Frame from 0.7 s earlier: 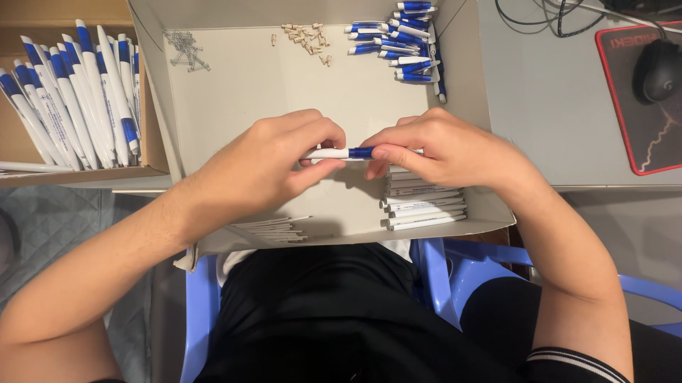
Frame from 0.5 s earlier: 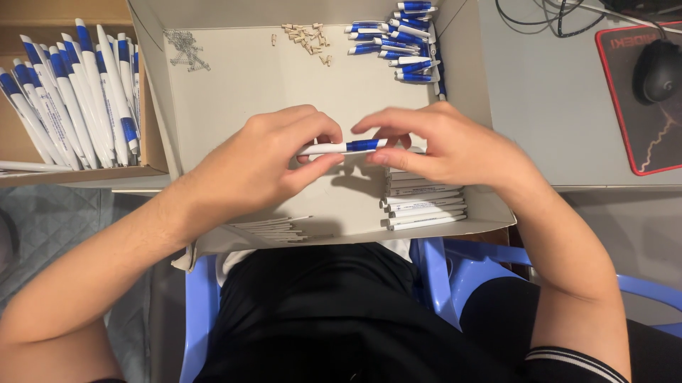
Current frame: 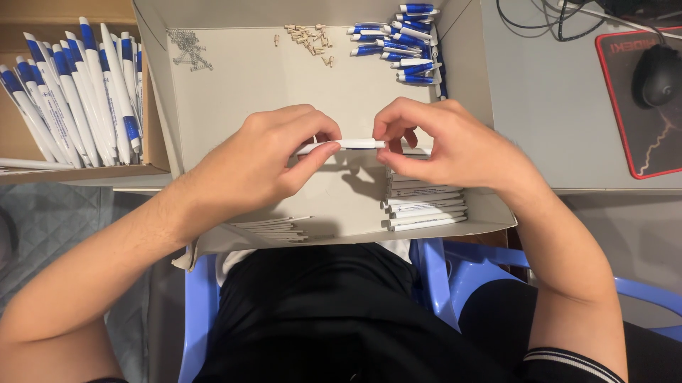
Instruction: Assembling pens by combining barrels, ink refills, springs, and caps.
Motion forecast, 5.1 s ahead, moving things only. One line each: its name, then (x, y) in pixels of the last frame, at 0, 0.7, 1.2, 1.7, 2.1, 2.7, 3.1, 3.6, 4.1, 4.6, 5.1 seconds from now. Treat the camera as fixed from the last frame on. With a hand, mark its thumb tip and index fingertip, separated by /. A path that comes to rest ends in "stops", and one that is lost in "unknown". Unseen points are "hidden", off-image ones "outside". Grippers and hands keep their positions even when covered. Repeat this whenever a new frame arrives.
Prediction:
left hand: (334, 149)/(335, 146) (339, 165)/(342, 141) (337, 150)/(341, 144) (327, 139)/(341, 138) (342, 168)/(344, 145) (332, 148)/(340, 144) (332, 144)/(342, 141) (341, 159)/(343, 147) (327, 141)/(338, 141) (341, 169)/(344, 147) (331, 146)/(340, 143)
right hand: (381, 156)/(382, 141) (383, 139)/(382, 146) (384, 142)/(379, 136) (387, 147)/(385, 137) (385, 141)/(383, 146) (384, 154)/(380, 138) (384, 150)/(380, 142) (384, 139)/(388, 159) (385, 155)/(382, 144) (386, 142)/(385, 149) (383, 155)/(381, 142)

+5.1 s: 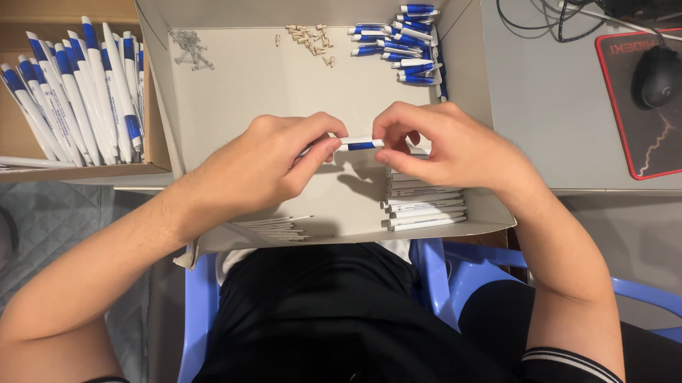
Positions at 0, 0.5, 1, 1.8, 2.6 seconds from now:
white pen with blue grip: (330, 145) (334, 149) (331, 143) (27, 51) hidden
left hand: (332, 145)/(340, 143) (340, 166)/(348, 146) (335, 158)/(332, 149) (30, 57)/(29, 63) (96, 71)/(72, 48)
right hand: (383, 155)/(381, 142) (383, 147)/(380, 152) (388, 139)/(386, 154) (394, 145)/(381, 149) (400, 142)/(393, 149)

